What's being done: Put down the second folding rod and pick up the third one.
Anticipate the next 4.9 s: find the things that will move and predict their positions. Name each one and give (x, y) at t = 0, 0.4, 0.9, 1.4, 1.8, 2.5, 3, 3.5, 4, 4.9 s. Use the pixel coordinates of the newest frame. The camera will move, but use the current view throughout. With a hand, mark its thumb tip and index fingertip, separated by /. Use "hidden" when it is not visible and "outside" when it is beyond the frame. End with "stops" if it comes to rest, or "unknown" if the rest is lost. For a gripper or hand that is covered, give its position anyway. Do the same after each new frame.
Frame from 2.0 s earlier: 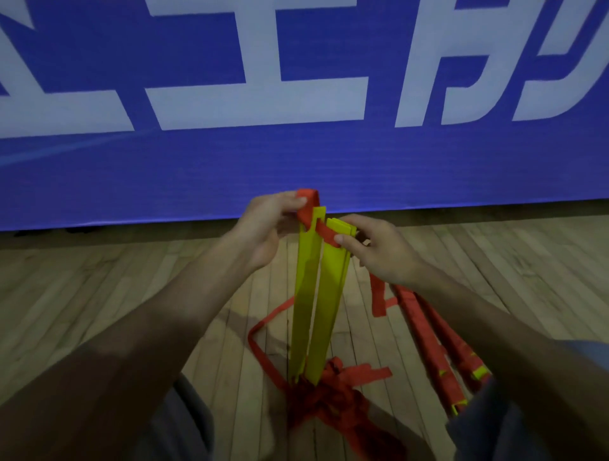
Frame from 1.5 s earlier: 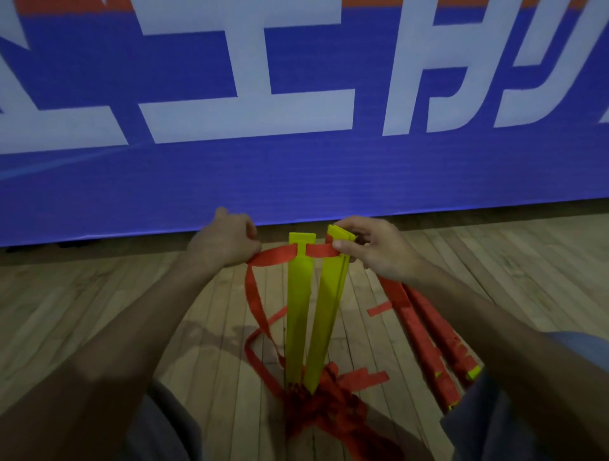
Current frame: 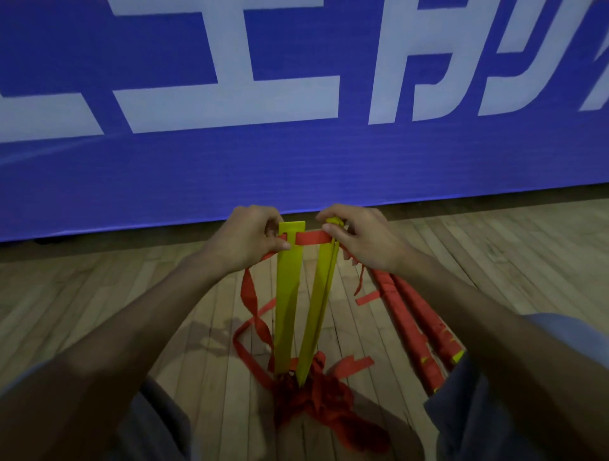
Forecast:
yellow folding rod with red strap: (302, 297) (305, 296) (312, 295) (313, 297) (318, 284) (331, 305) (310, 281) (303, 270) (290, 254) (379, 188)
left hand: (292, 244)/(283, 234) (297, 236)/(293, 237) (312, 237)/(318, 231) (321, 253)/(338, 253) (312, 231)/(317, 227) (341, 238)/(353, 241) (329, 232)/(332, 213) (320, 215)/(318, 196) (289, 176)/(287, 174) (358, 295)/(345, 261)
right hand: (325, 223)/(319, 222) (312, 225)/(304, 210) (325, 217)/(327, 213) (318, 221)/(323, 228) (343, 205)/(341, 208) (343, 184)/(334, 184) (325, 214)/(329, 213) (321, 217)/(317, 226) (328, 198)/(311, 228) (362, 184)/(353, 197)

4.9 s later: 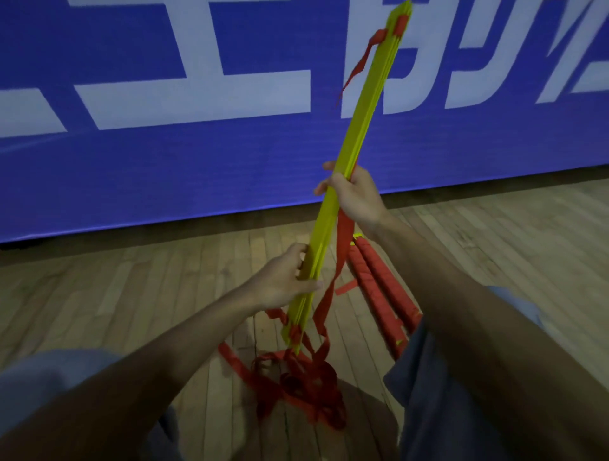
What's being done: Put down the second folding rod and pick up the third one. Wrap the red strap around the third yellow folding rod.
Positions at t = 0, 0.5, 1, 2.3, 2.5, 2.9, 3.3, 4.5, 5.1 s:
yellow folding rod with red strap: (344, 179) (303, 157) (217, 123) (199, 179) (199, 187) (240, 227) (261, 250) (260, 279) (289, 267)
left hand: (327, 282)/(316, 250) (315, 228)/(319, 209) (245, 170)/(252, 160) (219, 171)/(221, 182) (223, 178)/(229, 186) (256, 210)/(262, 226) (261, 207)/(251, 236) (280, 203)/(280, 202) (291, 219)/(292, 222)
right hand: (328, 175)/(320, 188) (299, 171)/(297, 186) (266, 240)/(259, 252) (292, 204)/(301, 220) (292, 210)/(293, 210) (280, 209)/(291, 216) (296, 202)/(301, 208) (288, 196)/(282, 212) (301, 192)/(300, 198)

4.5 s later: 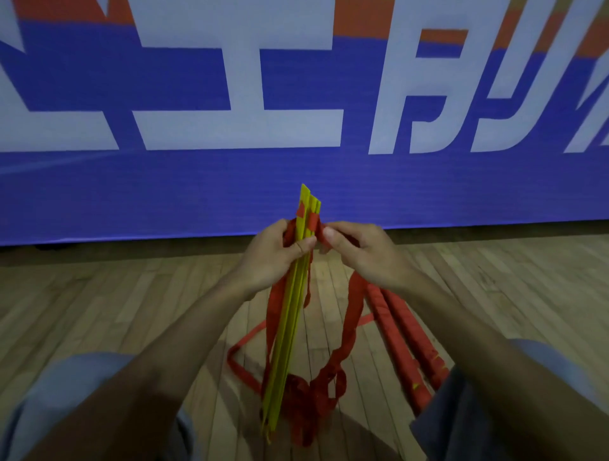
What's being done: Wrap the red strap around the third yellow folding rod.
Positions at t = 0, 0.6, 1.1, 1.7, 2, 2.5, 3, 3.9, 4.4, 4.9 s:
yellow folding rod with red strap: (290, 306) (318, 297) (316, 310) (305, 306) (293, 301) (344, 292) (343, 293) (309, 295) (349, 282) (303, 283)
left hand: (316, 234)/(315, 233) (325, 251)/(324, 253) (344, 255)/(357, 265) (333, 245)/(329, 252) (331, 241)/(323, 246) (329, 220)/(352, 239) (354, 265)/(360, 273) (336, 251)/(329, 261) (355, 290)/(362, 275) (331, 271)/(326, 254)
right hand: (325, 229)/(316, 243) (335, 225)/(333, 231) (370, 202)/(354, 205) (358, 200)/(342, 217) (331, 213)/(333, 225) (373, 203)/(365, 200) (377, 205)/(369, 204) (353, 215)/(351, 227) (397, 195)/(378, 203) (360, 210)/(348, 216)

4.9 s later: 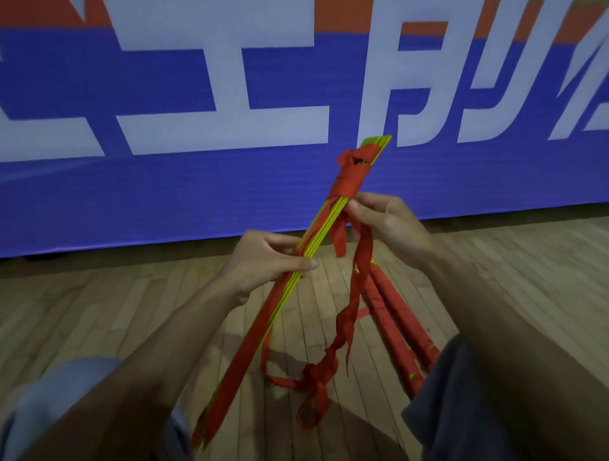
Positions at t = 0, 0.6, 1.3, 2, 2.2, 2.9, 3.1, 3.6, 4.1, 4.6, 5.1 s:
yellow folding rod with red strap: (293, 280) (307, 275) (328, 273) (296, 274) (324, 279) (336, 267) (318, 273) (314, 259) (346, 256) (315, 263) (311, 266)
left hand: (319, 266)/(314, 251) (332, 262)/(323, 259) (334, 273)/(345, 269) (323, 259)/(312, 254) (324, 248)/(327, 256) (344, 275)/(347, 262) (334, 267)/(332, 258) (330, 264)/(322, 252) (335, 266)/(357, 269) (330, 261)/(327, 255) (329, 273)/(313, 260)
right hand: (345, 205)/(335, 212) (345, 203)/(336, 215) (364, 189)/(347, 194) (337, 208)/(335, 224) (351, 200)/(345, 214) (366, 186)/(346, 196) (360, 190)/(345, 208) (348, 198)/(343, 212) (381, 184)/(365, 199) (363, 182)/(346, 210) (340, 200)/(342, 216)

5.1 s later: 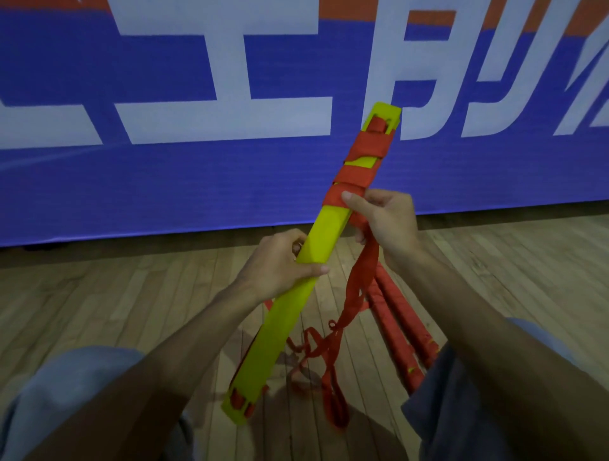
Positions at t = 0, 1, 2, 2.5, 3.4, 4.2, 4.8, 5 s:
yellow folding rod with red strap: (312, 259) (313, 264) (340, 254) (301, 258) (353, 235) (308, 260) (346, 248) (347, 235)
left hand: (331, 266)/(314, 252) (337, 262)/(321, 247) (344, 273)/(345, 263) (327, 260)/(301, 244) (342, 256)/(356, 251) (326, 263)/(312, 255) (341, 251)/(356, 249) (352, 273)/(362, 263)
right hand: (344, 192)/(345, 208) (358, 178)/(341, 216) (356, 189)/(337, 206) (341, 190)/(331, 227) (370, 179)/(356, 194) (333, 201)/(329, 226) (360, 187)/(353, 202) (366, 182)/(354, 191)

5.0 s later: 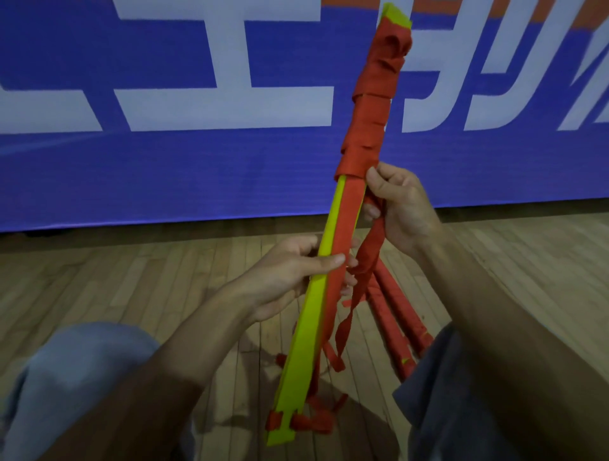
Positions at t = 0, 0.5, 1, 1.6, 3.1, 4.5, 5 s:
yellow folding rod with red strap: (342, 223) (335, 235) (292, 245) (337, 241) (342, 241) (320, 241) (354, 201)
left hand: (344, 260)/(355, 251) (333, 252)/(341, 253) (314, 238)/(305, 236) (329, 232)/(336, 224) (324, 236)/(333, 236) (327, 260)/(312, 241) (335, 247)/(352, 238)
right hand: (361, 171)/(350, 180) (349, 180)/(338, 190) (323, 186)/(310, 210) (356, 178)/(346, 195) (356, 182)/(349, 199) (328, 208)/(328, 220) (362, 177)/(344, 184)

